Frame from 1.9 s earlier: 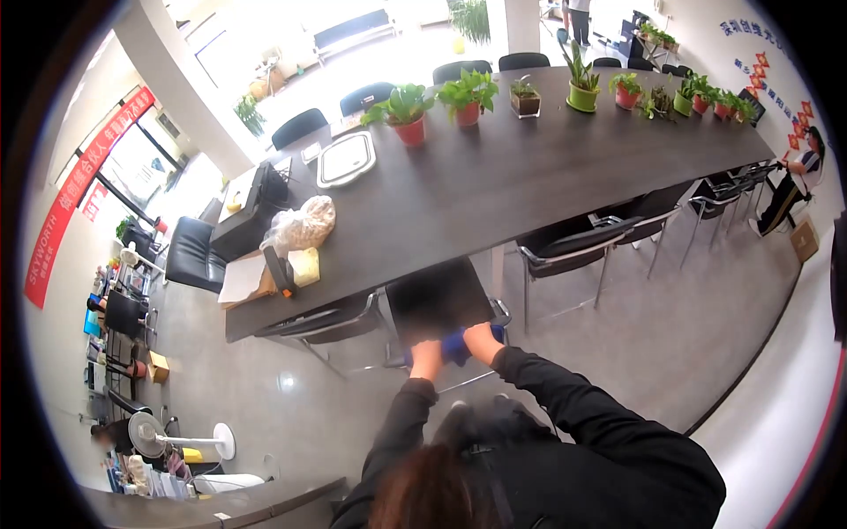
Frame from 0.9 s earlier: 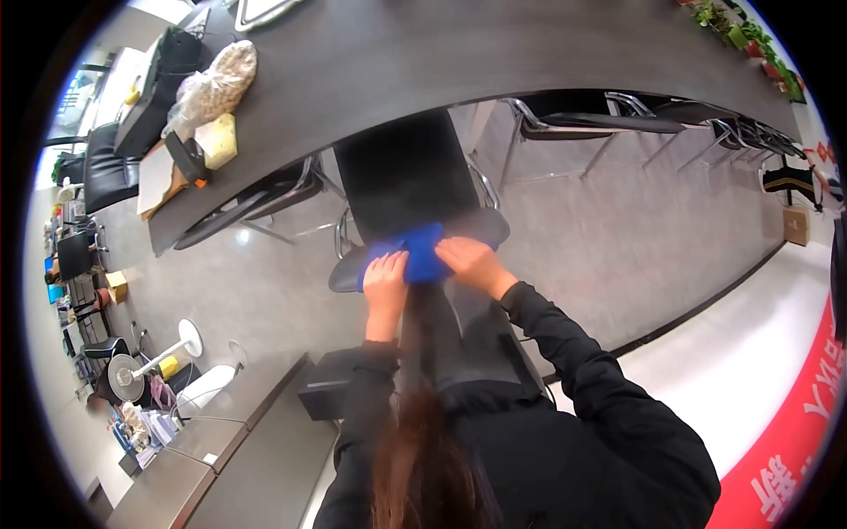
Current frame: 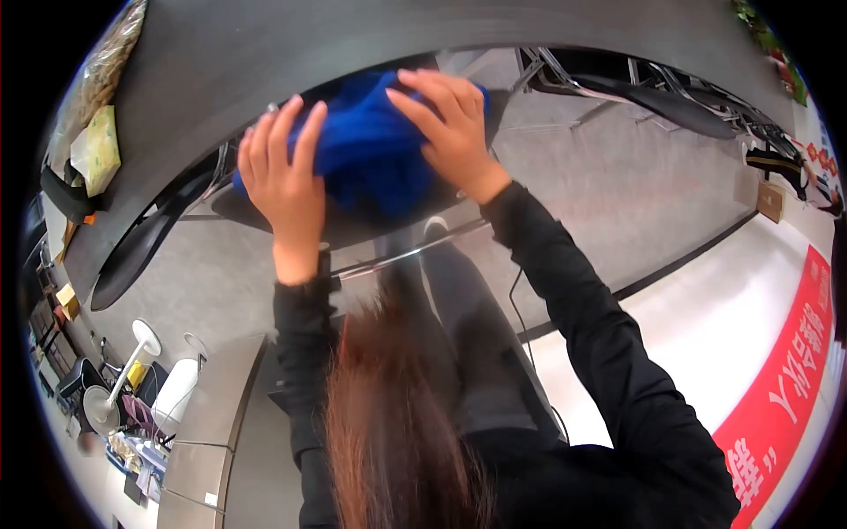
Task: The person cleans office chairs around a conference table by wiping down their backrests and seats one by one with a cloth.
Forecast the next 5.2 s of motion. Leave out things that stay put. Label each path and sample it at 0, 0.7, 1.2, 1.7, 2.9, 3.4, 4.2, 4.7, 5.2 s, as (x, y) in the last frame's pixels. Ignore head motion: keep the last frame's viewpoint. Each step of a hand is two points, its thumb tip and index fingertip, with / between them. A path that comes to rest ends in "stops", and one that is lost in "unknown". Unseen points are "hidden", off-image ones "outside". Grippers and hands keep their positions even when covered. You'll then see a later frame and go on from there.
blue cleaning cloth: (367, 139) (547, 214) (357, 102) (386, 111) (299, 186) (377, 197) (402, 127) (406, 193) (279, 167)
black chair with chrome frame: (371, 179) (350, 180) (356, 177) (343, 172) (339, 175) (365, 164) stops
left hand: (298, 155)/(320, 103) (559, 261)/(569, 227) (280, 206)/(268, 199) (349, 166)/(338, 157) (261, 199)/(251, 191) (340, 206)/(337, 196) (344, 145)/(332, 143) (360, 208)/(352, 208) (245, 200)/(238, 206)
right hand: (422, 118)/(391, 96) (575, 208)/(571, 191) (309, 145)/(278, 110) (399, 135)/(390, 77) (320, 160)/(303, 153) (426, 177)/(398, 181) (462, 111)/(442, 100) (455, 169)/(432, 168) (302, 149)/(272, 152)

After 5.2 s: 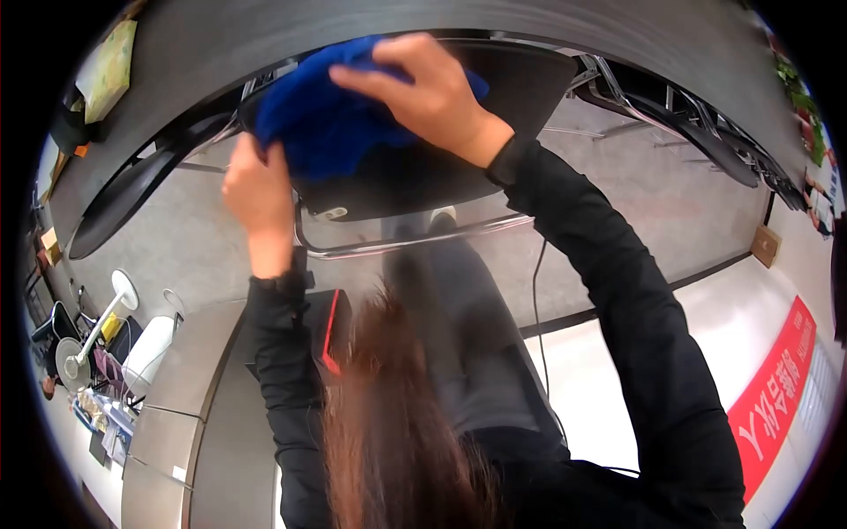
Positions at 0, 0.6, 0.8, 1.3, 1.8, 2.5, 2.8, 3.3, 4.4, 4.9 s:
blue cleaning cloth: (331, 112) (310, 150) (324, 194) (366, 4) (443, 130) (486, 340) (488, 339) (472, 343) (368, 84) (416, 145)
black chair with chrome frame: (404, 145) (404, 145) (404, 145) (438, 144) (430, 173) (502, 234) (482, 230) (420, 211) (433, 213) (433, 213)
left hand: (273, 146)/(262, 152) (248, 150)/(258, 151) (282, 190)/(289, 193) (269, 38)/(271, 36) (378, 142)/(363, 141) (440, 344)/(428, 326) (447, 349)/(435, 336) (436, 353)/(415, 333) (341, 108)/(340, 85) (389, 183)/(389, 179)
right hand: (375, 95)/(342, 87) (361, 141)/(329, 130) (366, 201)/(342, 196) outside (520, 112)/(523, 105) (537, 350)/(540, 327) (534, 339)/(541, 318) (524, 340)/(533, 318) (424, 77)/(397, 65) (436, 166)/(426, 164)

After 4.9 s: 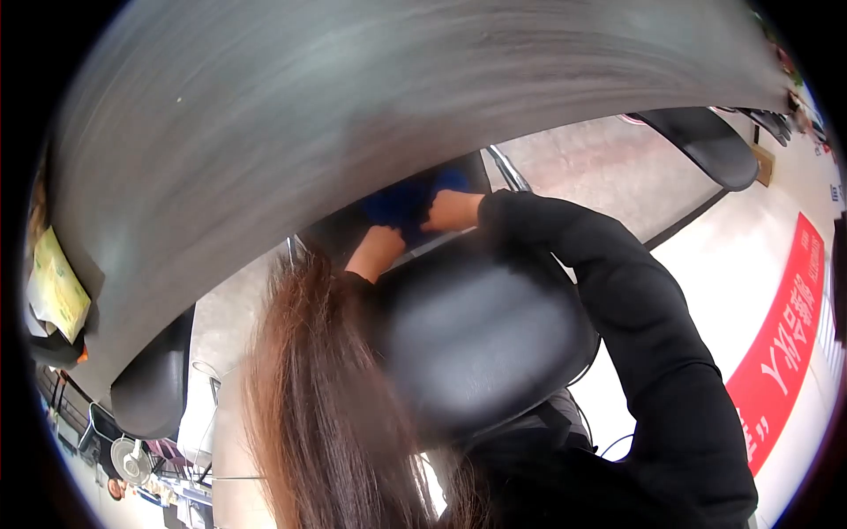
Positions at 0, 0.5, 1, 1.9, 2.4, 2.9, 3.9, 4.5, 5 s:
blue cleaning cloth: (408, 202) (411, 205) (414, 207) (411, 219) (383, 229) (350, 241) hidden (471, 389) (490, 454)
black chair with chrome frame: (463, 298) (463, 298) (463, 298) (463, 298) (463, 298) (463, 298) (463, 298) (438, 359) (443, 397)
left hand: (391, 249)/(390, 243) (371, 185)/(366, 174) (428, 244)/(419, 240) (375, 254)/(375, 242) (318, 218)/(316, 207) (359, 209)/(360, 199) (354, 176)/(350, 164) (420, 421)/(424, 413) (426, 469)/(432, 471)
right hand: (435, 223)/(423, 221) (420, 159)/(402, 144) (461, 215)/(462, 214) (447, 220)/(443, 215) (339, 188)/(335, 177) (357, 191)/(354, 184) (420, 106)/(415, 94) (546, 388)/(541, 374) (538, 439)/(552, 440)

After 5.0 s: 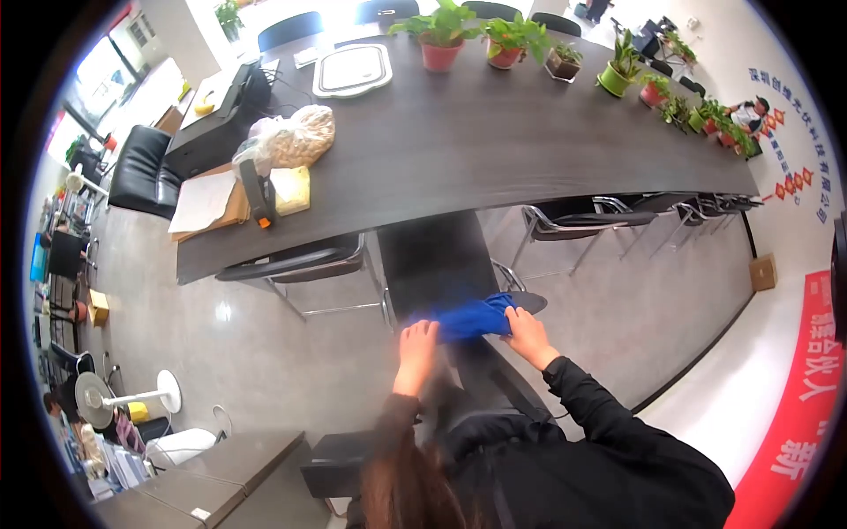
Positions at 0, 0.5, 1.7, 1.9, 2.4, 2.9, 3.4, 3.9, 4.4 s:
blue cleaning cloth: (471, 319) (457, 272) (447, 219) (452, 233) (433, 372) (344, 324) (258, 255) (267, 261) (269, 287)
black chair with chrome frame: (450, 291) (439, 273) (449, 241) (448, 248) (432, 246) stops
black chair with chrome frame: (298, 264) (298, 264) (298, 264) (298, 264) (298, 264) (298, 264) (285, 272) (301, 277) (300, 284)
left hand: (431, 340)/(436, 323) (415, 299)/(424, 278) (407, 232)/(410, 217) (411, 246)/(413, 235) (395, 382)/(392, 376) (319, 372)/(311, 362) (237, 268)/(232, 260) (244, 274)/(247, 260) (244, 303)/(249, 289)
right hand: (505, 333)/(509, 316) (491, 278)/(492, 265) (485, 217)/(484, 210) (488, 239)/(485, 229) (466, 357)/(465, 348) (373, 288)/(361, 270) (284, 249)/(284, 234) (296, 260)/(294, 254) (298, 282)/(297, 278)

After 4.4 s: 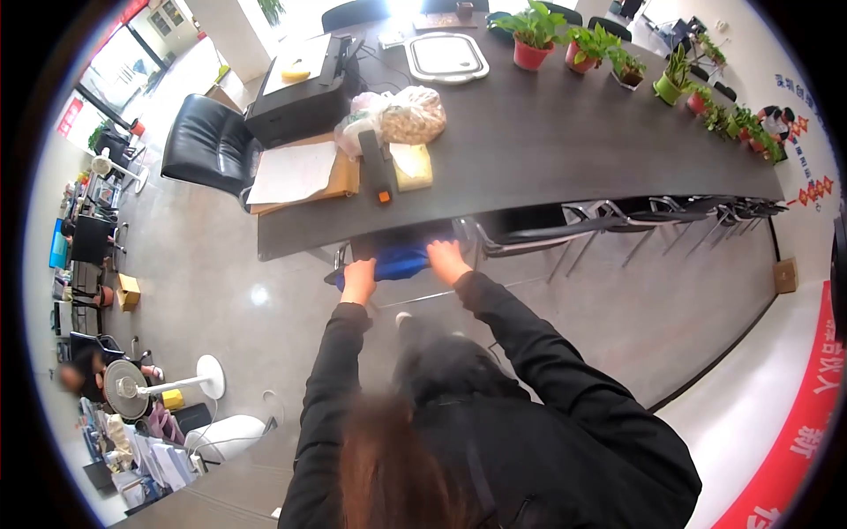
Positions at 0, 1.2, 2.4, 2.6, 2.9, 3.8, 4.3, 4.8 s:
blue cleaning cloth: (400, 262) (417, 314) (418, 263) (408, 242) (364, 258) (397, 231) (371, 262) (421, 260)
black chair with chrome frame: (404, 262) (404, 300) (398, 270) stops
left hand: (368, 278)/(374, 263) (381, 341)/(386, 316) (393, 273)/(385, 271) (390, 255)/(381, 256) (334, 264)/(327, 269) (388, 256)/(384, 249) (367, 279)/(355, 280) (409, 278)/(404, 278)
right hand: (434, 257)/(432, 253) (447, 327)/(448, 309) (453, 245)/(459, 239) (420, 236)/(421, 218) (387, 251)/(366, 246) (413, 232)/(392, 226) (377, 267)/(361, 265) (424, 259)/(406, 255)

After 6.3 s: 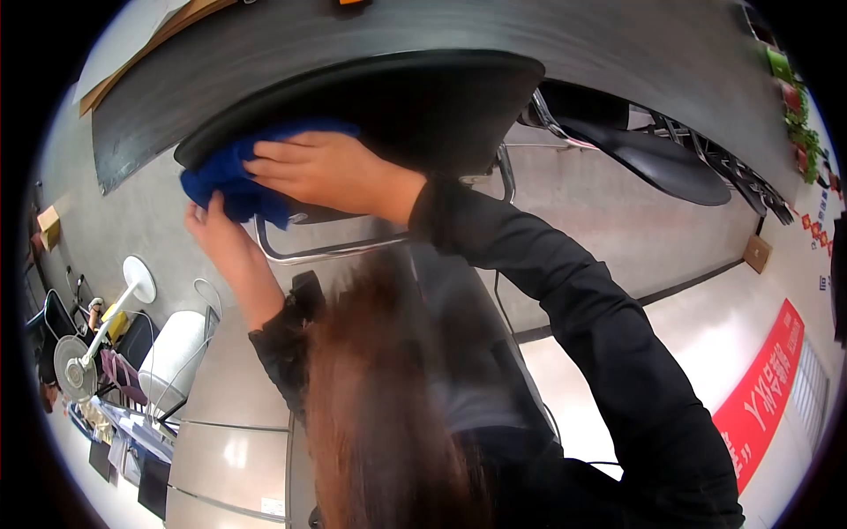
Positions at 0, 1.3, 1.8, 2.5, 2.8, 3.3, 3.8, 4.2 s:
blue cleaning cloth: (251, 172) (399, 90) (458, 74) (416, 334) (354, 272) (359, 111) (367, 129) (390, 137)
black chair with chrome frame: (371, 139) (389, 155) (367, 179) (388, 259) (398, 233) stops
left hand: (225, 190)/(211, 186) (378, 122)/(393, 80) (412, 68)/(404, 54) (329, 345)/(335, 322) (290, 275)/(290, 255) (298, 93)/(308, 79) (337, 177)/(350, 166) (345, 123)/(357, 115)
right hand: (298, 181)/(268, 173) (492, 116)/(475, 89) (491, 53)/(496, 60) (500, 311)/(491, 282) (435, 229)/(435, 210) (422, 66)/(420, 53) (418, 131)/(413, 130) (424, 93)/(427, 90)

